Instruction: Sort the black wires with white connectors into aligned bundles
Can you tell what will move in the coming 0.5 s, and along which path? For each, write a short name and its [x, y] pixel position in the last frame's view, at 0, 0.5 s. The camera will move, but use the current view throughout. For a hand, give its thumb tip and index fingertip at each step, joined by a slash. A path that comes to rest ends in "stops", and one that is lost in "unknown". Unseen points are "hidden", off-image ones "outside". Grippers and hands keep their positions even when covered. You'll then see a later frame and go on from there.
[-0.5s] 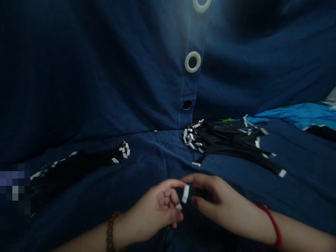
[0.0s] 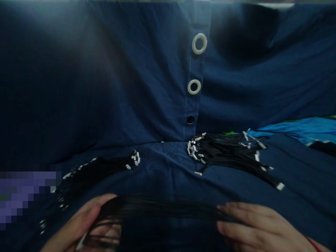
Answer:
black wire harness with white connectors: [165, 209] [183, 214]
right hand: [246, 251]/[229, 248] [223, 236]/[219, 249]

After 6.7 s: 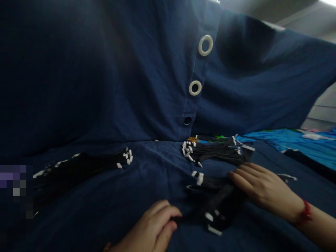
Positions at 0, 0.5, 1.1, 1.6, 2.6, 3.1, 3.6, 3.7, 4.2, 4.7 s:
bunch of black wires with white connectors: [231, 193] [240, 195] [254, 198] stops
black wire harness with white connectors: [194, 216] [175, 175] [176, 210] [174, 200] [174, 207] stops
black wire harness with white connectors: hidden hidden hidden [245, 182] [197, 199] [164, 198] [167, 185] [167, 182] [167, 193] [168, 205]
left hand: [171, 227]/[183, 220] [153, 176]/[148, 191] [144, 208]/[140, 209] [143, 208]/[146, 208] [162, 222]/[168, 201] [125, 204]/[116, 225] [138, 199]/[132, 199] [140, 189]/[133, 197] [140, 194]/[135, 205] [146, 214]/[145, 210]

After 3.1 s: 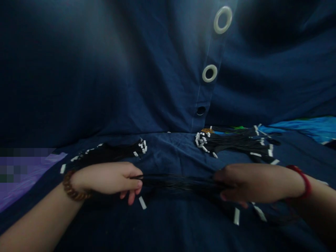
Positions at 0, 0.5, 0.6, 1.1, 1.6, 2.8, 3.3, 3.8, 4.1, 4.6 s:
black wire harness with white connectors: [178, 181] [181, 171] [181, 168] [181, 177] [182, 189] [185, 189] hidden hidden hidden hidden
black wire harness with white connectors: hidden hidden hidden hidden hidden [289, 211] [279, 152] [194, 164] [184, 190] [189, 193]
left hand: [143, 183]/[137, 199] [154, 180]/[149, 180] [156, 172]/[150, 179] [156, 177]/[151, 185] [162, 194]/[161, 191] [164, 188]/[167, 191] [179, 195]/[188, 176] [156, 169]/[160, 175] [152, 184]/[159, 187] [171, 203]/[171, 178]

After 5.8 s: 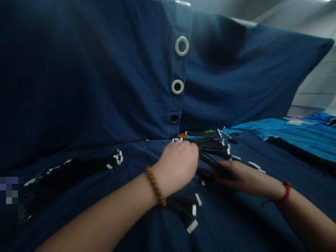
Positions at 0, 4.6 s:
black wire harness with white connectors: [210, 161] [151, 200]
left hand: [194, 156]/[192, 157] [90, 206]/[104, 206]

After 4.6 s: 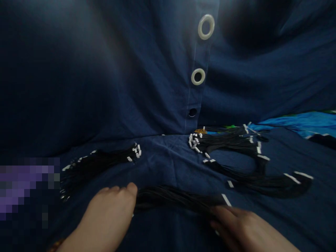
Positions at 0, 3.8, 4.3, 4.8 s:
black wire harness with white connectors: hidden [183, 215] [185, 208] [187, 203]

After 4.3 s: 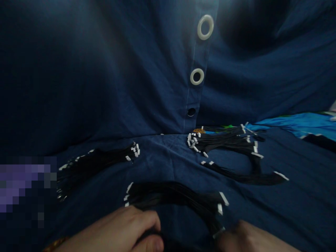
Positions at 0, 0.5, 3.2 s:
black wire harness with white connectors: [244, 178] [244, 178] [219, 169]

